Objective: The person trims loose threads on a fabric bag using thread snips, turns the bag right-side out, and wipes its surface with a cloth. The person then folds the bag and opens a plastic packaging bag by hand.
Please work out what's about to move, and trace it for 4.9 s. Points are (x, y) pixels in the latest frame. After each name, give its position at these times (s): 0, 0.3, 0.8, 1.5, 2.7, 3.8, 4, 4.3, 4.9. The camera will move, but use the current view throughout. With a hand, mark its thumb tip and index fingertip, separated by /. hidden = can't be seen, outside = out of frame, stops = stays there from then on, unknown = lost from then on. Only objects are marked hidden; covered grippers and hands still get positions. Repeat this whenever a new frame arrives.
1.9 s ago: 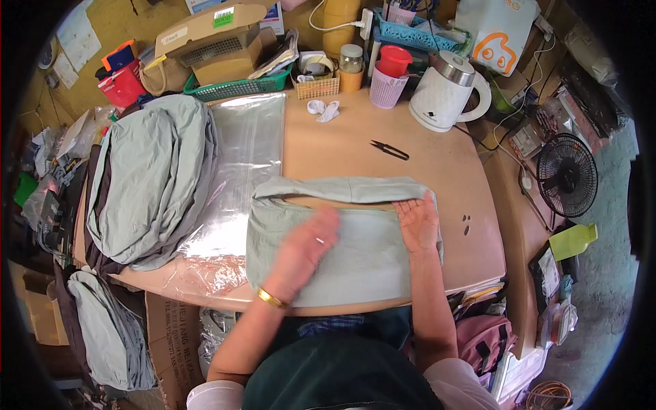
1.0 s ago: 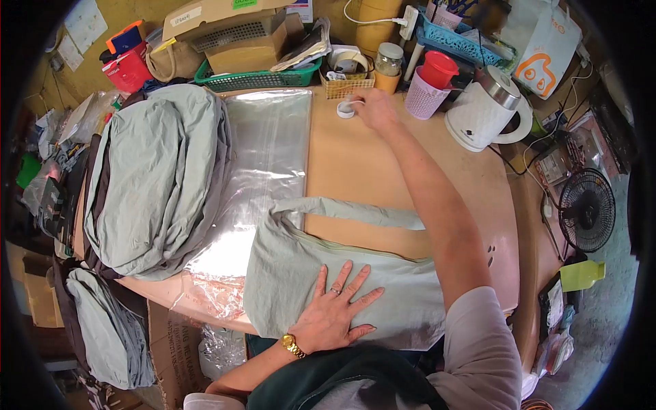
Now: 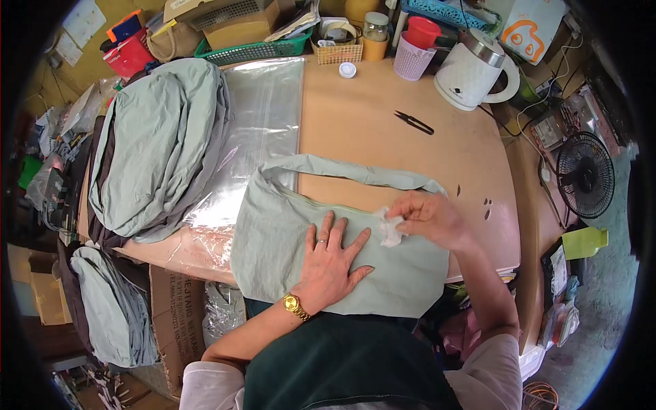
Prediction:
pale green fabric shoulder bag: (340, 254) (338, 256) (332, 251) (330, 250) hidden (328, 249) stops
small white wiping cloth: (388, 228) (349, 213) (333, 207) (351, 201) hidden (344, 205) (322, 202) (327, 206) (336, 212)
left hand: (372, 269)/(365, 233) (364, 272)/(352, 233) (362, 266)/(349, 233) (362, 266)/(351, 227) unknown
right hand: (397, 224)/(389, 214) (362, 228)/(358, 220) (346, 229)/(335, 216) (361, 221)/(353, 213) (354, 222)/(352, 216) (363, 226)/(355, 217) (346, 219)/(338, 211) (350, 219)/(347, 214) (349, 224)/(345, 220)

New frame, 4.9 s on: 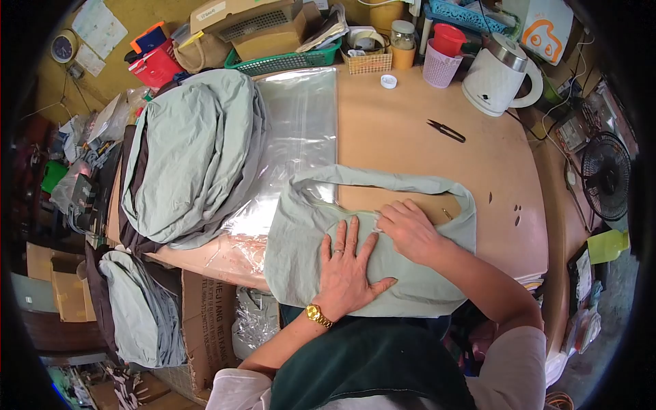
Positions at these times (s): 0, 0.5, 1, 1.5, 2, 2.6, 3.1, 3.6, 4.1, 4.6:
pale green fabric shoulder bag: (369, 261) (368, 264) (367, 263) (367, 262) (366, 262) (368, 264) (379, 264) (377, 273) (376, 271) (387, 271)
small white wiping cloth: (376, 220) (384, 188) (376, 215) (370, 218) (393, 220) (413, 217) (429, 215) (387, 231) (415, 221) (373, 97)
left hand: (394, 277)/(375, 233) (397, 286)/(393, 244) (396, 287)/(394, 246) unknown
right hand: (388, 232)/(384, 228) (392, 192)/(389, 185) (387, 233)/(381, 229) (378, 231)/(377, 226) (395, 234)/(391, 231) (371, 229)/(370, 225) (430, 225)/(430, 221) (393, 236)/(390, 234) (415, 225)/(417, 222) (403, 108)/(409, 93)

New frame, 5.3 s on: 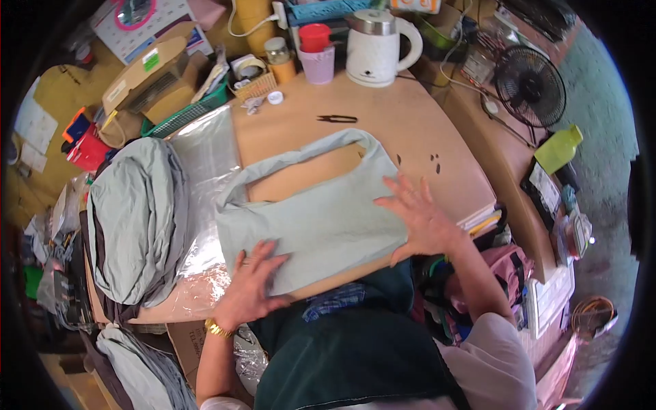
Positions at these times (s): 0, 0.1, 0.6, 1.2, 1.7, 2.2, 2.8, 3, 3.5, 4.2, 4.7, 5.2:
pale green fabric shoulder bag: (318, 228) (320, 230) (313, 221) (318, 221) (322, 215) (319, 212) (332, 227) (332, 225) (340, 210) (341, 203) stops
left hand: (284, 292)/(284, 260) (256, 295)/(257, 275) (292, 269)/(272, 235) (214, 203)/(233, 193) (290, 215)/(282, 192) (369, 203)/(363, 183) (324, 267)/(314, 231) (321, 286)/(300, 251) (213, 294)/(198, 265) (223, 254)/(207, 237) (187, 244)/(183, 242) (186, 262)/(178, 250)
right hand: (388, 229)/(384, 201) (411, 219)/(404, 209) (378, 218)/(379, 193) (398, 133)/(368, 135) (361, 138)/(354, 140) (361, 207)/(373, 169) (369, 223)/(371, 185) (308, 246)/(300, 217) (252, 236)/(243, 197) (189, 302)/(180, 297) (205, 261)/(194, 241) (188, 257)/(178, 233)

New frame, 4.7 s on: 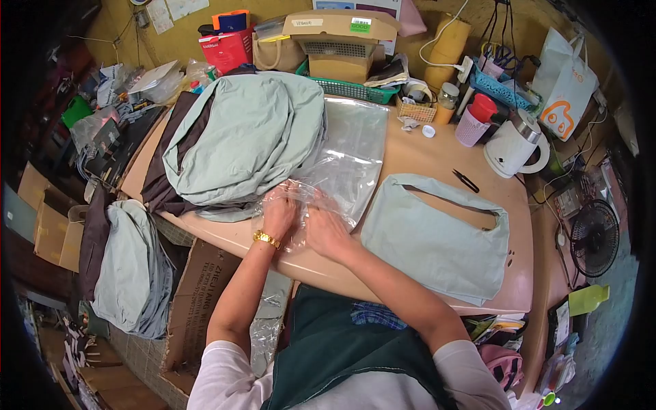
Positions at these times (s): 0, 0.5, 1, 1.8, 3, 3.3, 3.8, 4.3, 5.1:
clear plastic packaging bag: (333, 174) (328, 176) (326, 179) (322, 204) (195, 328) (302, 293) (332, 310) (352, 298) (382, 291)
left hand: (297, 193)/(292, 188) (292, 207)/(293, 193) (274, 206)/(272, 210) (279, 245)/(282, 236) (223, 309)/(222, 314) (367, 301)/(369, 286) (380, 317)/(372, 299) (387, 264)/(390, 260) (387, 248)/(388, 229)
right hand: (310, 218)/(310, 195) (300, 205)/(304, 179) (284, 207)/(303, 181) (281, 217)/(285, 196) (268, 297)/(271, 298) (366, 269)/(362, 272) (419, 295)/(424, 291) (423, 280)/(430, 273) (458, 252)/(454, 255)

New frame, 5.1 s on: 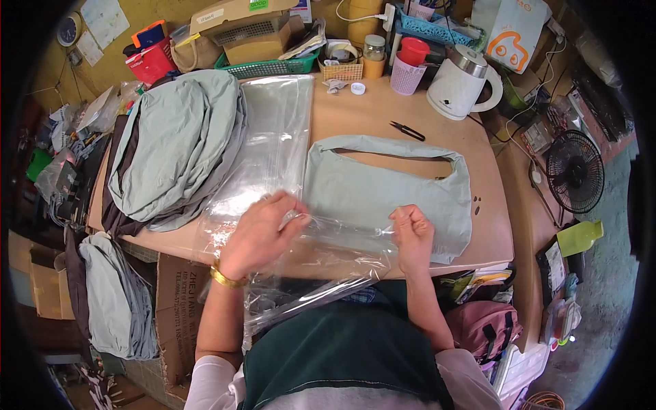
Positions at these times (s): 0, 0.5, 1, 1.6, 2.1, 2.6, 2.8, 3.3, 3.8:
clear plastic packaging bag: (316, 269) (344, 262) (343, 257) (270, 245) (251, 247) (310, 253) (329, 263) (315, 281) (323, 275)
left hand: (305, 223)/(303, 202) (285, 230)/(287, 225) (276, 205)/(275, 216) (340, 163)/(317, 107) (197, 115)/(198, 128) (221, 173)/(225, 178) (288, 195)/(290, 205) (303, 205)/(313, 227) (314, 216)/(319, 227)
right hand: (398, 212)/(394, 215) (461, 211)/(459, 218) (473, 202)/(473, 215) (359, 126)/(359, 138) (340, 260)/(342, 258) (430, 220)/(427, 219) (417, 214)/(434, 190) (303, 232)/(320, 240) (328, 225)/(342, 232)

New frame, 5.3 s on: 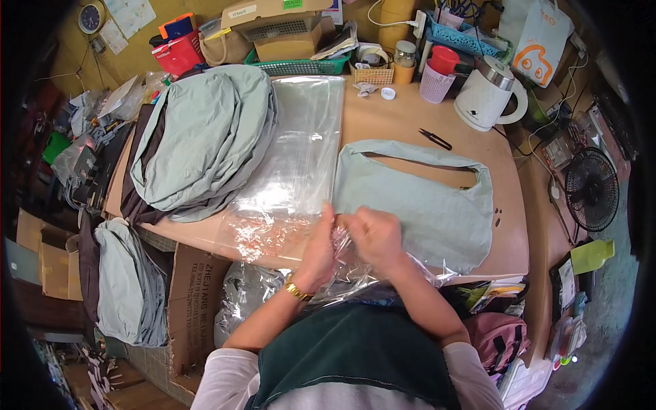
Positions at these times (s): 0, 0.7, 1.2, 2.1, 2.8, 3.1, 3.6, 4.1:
clear plastic packaging bag: (338, 282) (330, 275) (314, 249) (301, 266) (303, 248) (311, 258) (354, 259) (359, 262)
left hand: (331, 206)/(344, 224) (344, 216)/(345, 214) (256, 185)/(234, 169) (372, 206)/(374, 234) (381, 214)/(371, 215) (393, 248)/(376, 246) (303, 252)/(297, 246) (255, 166)/(272, 183)
right hand: (341, 225)/(358, 239) (356, 220)/(360, 225) (401, 225)/(411, 223) (362, 237)/(381, 251) (409, 208)/(404, 213) (411, 205)/(411, 211) (492, 202)/(487, 207) (496, 215)/(489, 219)

